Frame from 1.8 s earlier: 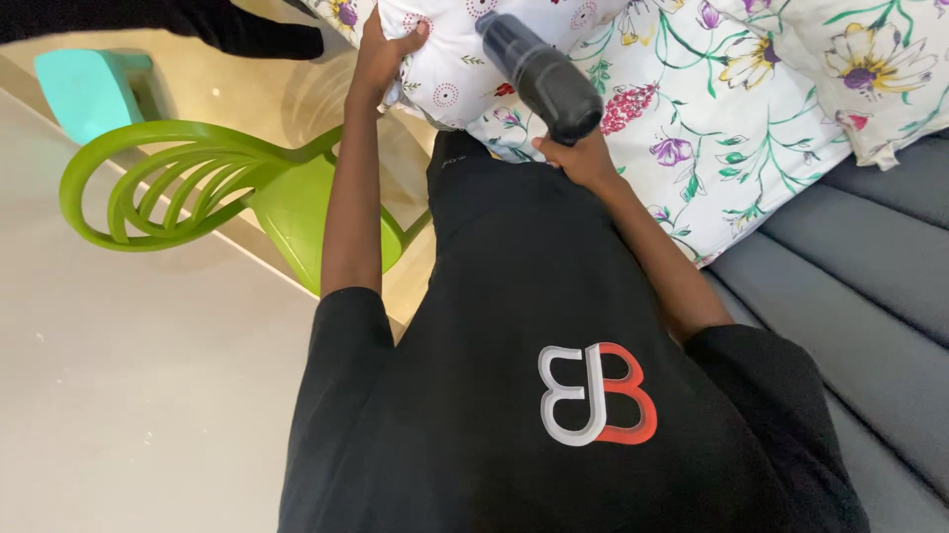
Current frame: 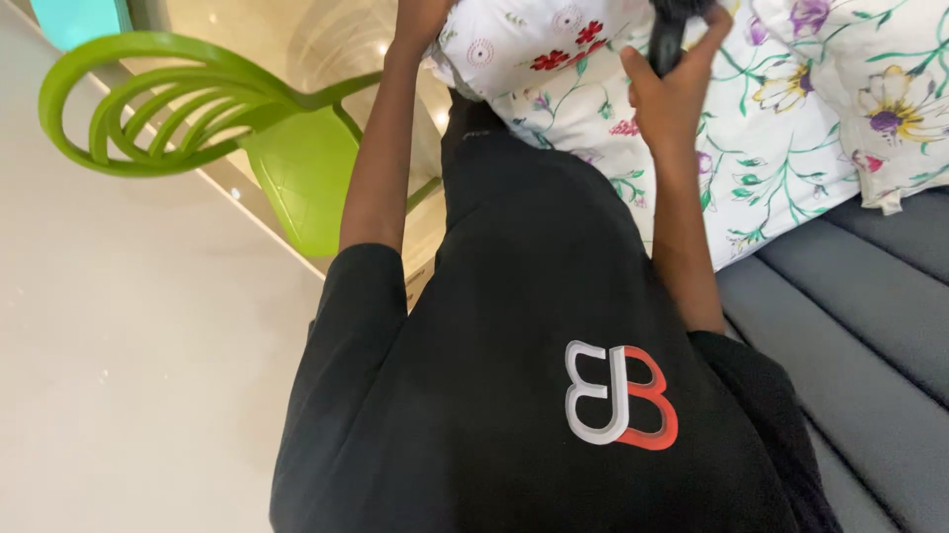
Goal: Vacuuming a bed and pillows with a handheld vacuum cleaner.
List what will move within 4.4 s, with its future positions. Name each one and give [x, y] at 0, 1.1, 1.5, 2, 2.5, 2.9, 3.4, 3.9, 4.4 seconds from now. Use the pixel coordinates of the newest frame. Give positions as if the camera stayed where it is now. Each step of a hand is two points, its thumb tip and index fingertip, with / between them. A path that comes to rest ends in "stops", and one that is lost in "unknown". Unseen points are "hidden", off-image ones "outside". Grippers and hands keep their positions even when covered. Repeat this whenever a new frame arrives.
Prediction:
black handheld vacuum cleaner: [672, 21] [605, 13] [597, 94] outside [711, 32] outside [834, 24] [768, 20] [683, 72]
white pillow with red flowers: [531, 33] outside outside outside outside outside outside outside outside
right hand: [624, 57]/[700, 10] [570, 89]/[632, 31] [573, 160]/[617, 104] [619, 46]/[656, 11] [643, 104]/[688, 58] outside [738, 69]/[739, 75] [689, 59]/[676, 76] [624, 126]/[635, 111]

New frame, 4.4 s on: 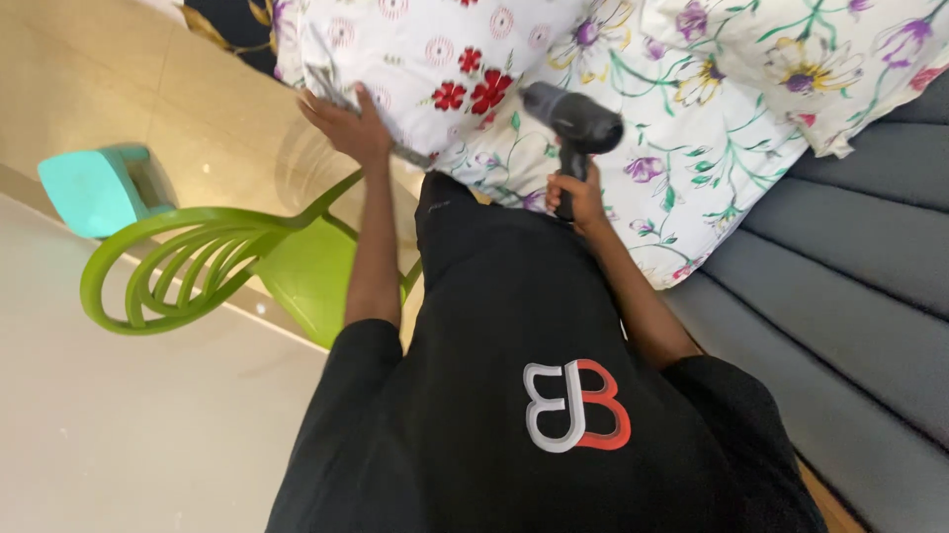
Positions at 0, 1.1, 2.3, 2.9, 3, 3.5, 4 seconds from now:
black handheld vacuum cleaner: [577, 123] [498, 101] [361, 56] [312, 29] [321, 65] [386, 129] [249, 109]
white pillow with red flowers: [430, 47] [444, 2] outside outside outside outside outside
left hand: [361, 83]/[306, 96] [335, 76]/[332, 58] [310, 49]/[307, 34] [281, 34]/[297, 32] [269, 22]/[289, 26] [263, 15]/[278, 20] [267, 19]/[279, 27]
right hand: [548, 176]/[554, 161] [476, 170]/[487, 150] [332, 111]/[352, 96] [292, 106]/[312, 105] [306, 129]/[325, 129] [364, 184]/[382, 171] [286, 174]/[290, 93]

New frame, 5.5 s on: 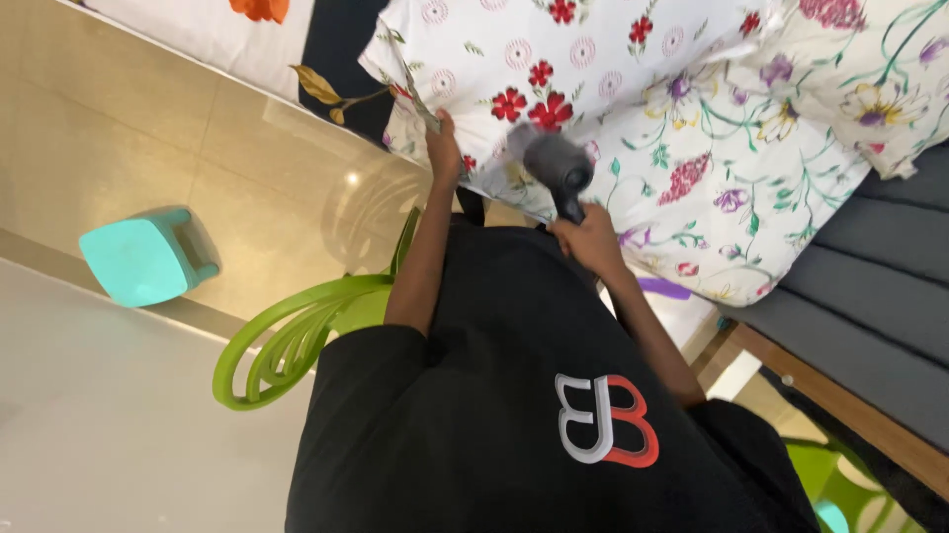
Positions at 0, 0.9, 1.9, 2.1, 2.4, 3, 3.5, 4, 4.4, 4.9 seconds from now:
black handheld vacuum cleaner: [556, 163] [505, 115] [531, 126] [518, 121] [546, 154] [555, 143] [640, 59] [655, 121] [730, 65] [734, 86]
white pillow with red flowers: [571, 53] [567, 56] [577, 56] [570, 53] [573, 52] [571, 46] [561, 37] [558, 31] [560, 21] [546, 30]
left hand: [442, 103]/[451, 113] [442, 110]/[438, 111] [445, 116]/[445, 115] [444, 115]/[441, 114] stops
right hand: [551, 225]/[561, 232] [507, 188]/[520, 186] [525, 200]/[539, 199] [518, 186]/[534, 189] [537, 220]/[549, 220] [543, 204]/[554, 208] [595, 123]/[597, 127] [615, 180]/[609, 187] [680, 96]/[675, 105] [701, 98]/[700, 97]

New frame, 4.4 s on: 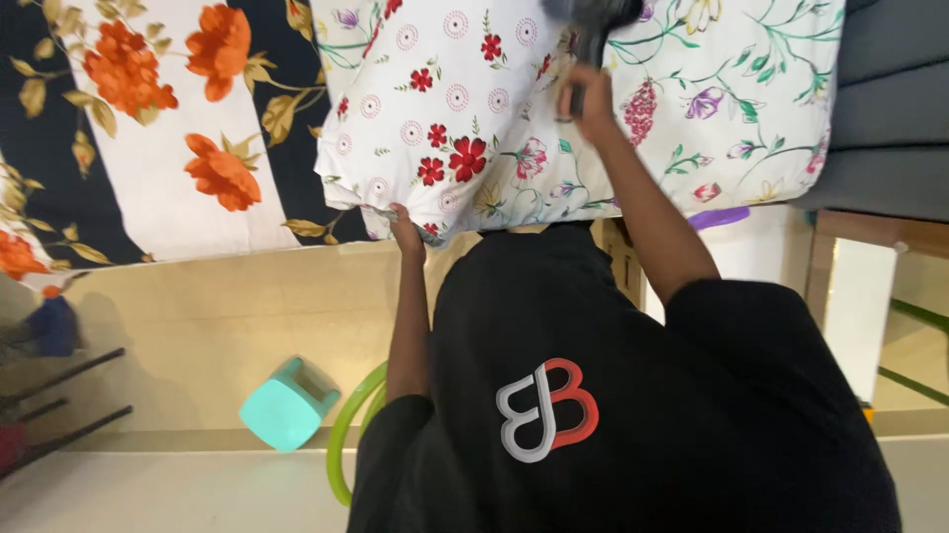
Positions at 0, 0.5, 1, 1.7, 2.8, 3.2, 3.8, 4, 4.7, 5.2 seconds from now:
black handheld vacuum cleaner: [596, 18] [596, 40] [615, 76] [891, 10] [660, 6] [656, 87] outside [560, 21] [660, 68] [446, 13]
white pillow with red flowers: [457, 74] [451, 87] [456, 78] outside [590, 76] [590, 76] [528, 55] [521, 48] [547, 41] [547, 49]
left hand: [393, 199]/[405, 200] [394, 204]/[409, 204] [393, 200]/[408, 204] outside outside [850, 395]/[916, 355] [583, 111]/[518, 91] [584, 123]/[519, 97] [582, 127]/[510, 123] [581, 151]/[525, 148]
right hand: [574, 69]/[574, 78] [575, 68]/[577, 66] [604, 140]/[606, 137] [822, 94]/[824, 87] [663, 50]/[665, 50] [669, 144]/[678, 156] [531, 5]/[549, 20] [572, 79]/[588, 90] [693, 120]/[694, 118] [455, 47]/[469, 41]

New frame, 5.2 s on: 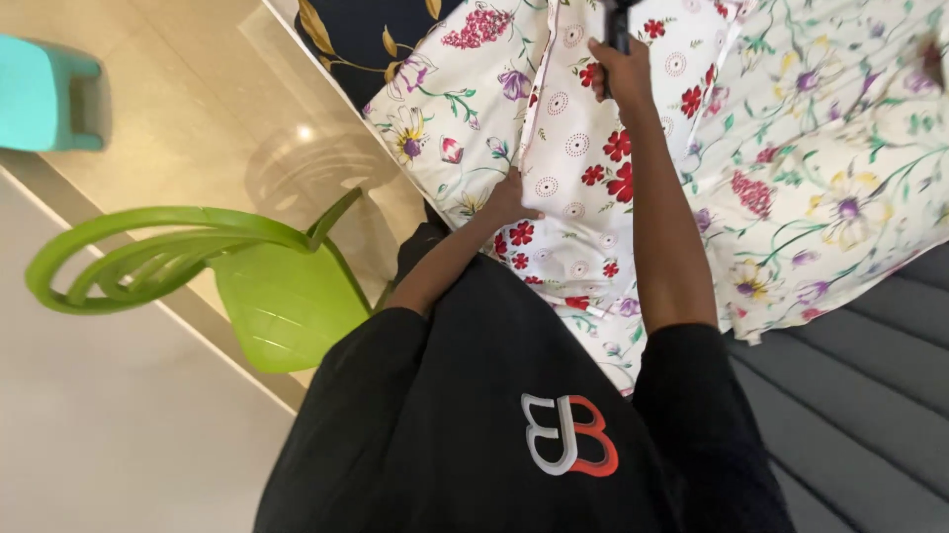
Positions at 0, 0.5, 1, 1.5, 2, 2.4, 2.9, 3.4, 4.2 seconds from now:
black handheld vacuum cleaner: [617, 18] [559, 145] [537, 260] [655, 14] [574, 182] [560, 282] [617, 114] [564, 140] [483, 366]
white pillow with red flowers: [608, 136] [614, 144] [598, 150] [573, 126] [588, 125] [604, 140] [583, 122] [610, 123] [565, 203]
left hand: [543, 220]/[516, 171] [539, 225]/[513, 177] [522, 229]/[505, 179] [517, 215]/[502, 167] [510, 227]/[508, 169] [518, 218]/[508, 168] [520, 202]/[497, 149] [507, 169]/[506, 109] [557, 196]/[578, 127]
right hand: [590, 47]/[601, 58] [545, 197]/[558, 193] [534, 302]/[539, 288] [606, 71]/[611, 83] [541, 220]/[549, 227] [541, 314]/[554, 299] [572, 172]/[594, 167] [527, 187]/[541, 184] [464, 401]/[474, 394]

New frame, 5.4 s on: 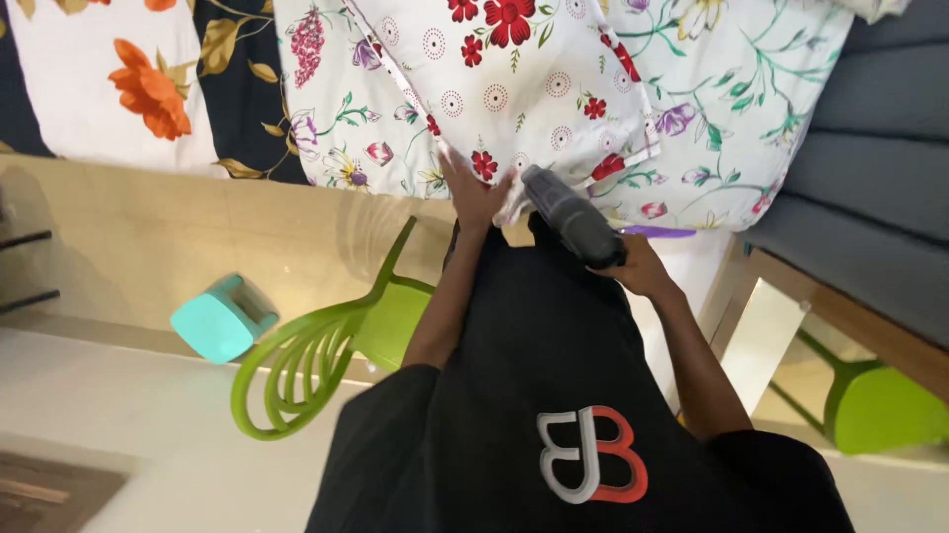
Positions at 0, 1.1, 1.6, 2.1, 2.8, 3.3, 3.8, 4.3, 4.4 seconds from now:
black handheld vacuum cleaner: [574, 221] [598, 173] [607, 170] [555, 131] [557, 146] [605, 193] [632, 129] [652, 151] [632, 133]
white pillow with red flowers: [507, 47] [547, 80] [555, 82] [568, 79] [563, 84] [549, 74] [524, 13] outside outside
left hand: [516, 177]/[451, 147] [520, 209]/[520, 203] [524, 202]/[515, 191] [523, 199]/[517, 189] [527, 198]/[519, 190] [534, 211]/[529, 197] [554, 157]/[513, 118] [555, 136]/[530, 52] [554, 137]/[529, 52]
right hand: [595, 269]/[600, 250] [619, 225]/[632, 217] [616, 220]/[628, 219] [574, 190]/[586, 191] [580, 207]/[584, 199] [647, 233]/[646, 223] [641, 186]/[641, 179] [682, 204]/[686, 200] [665, 191]/[671, 183]

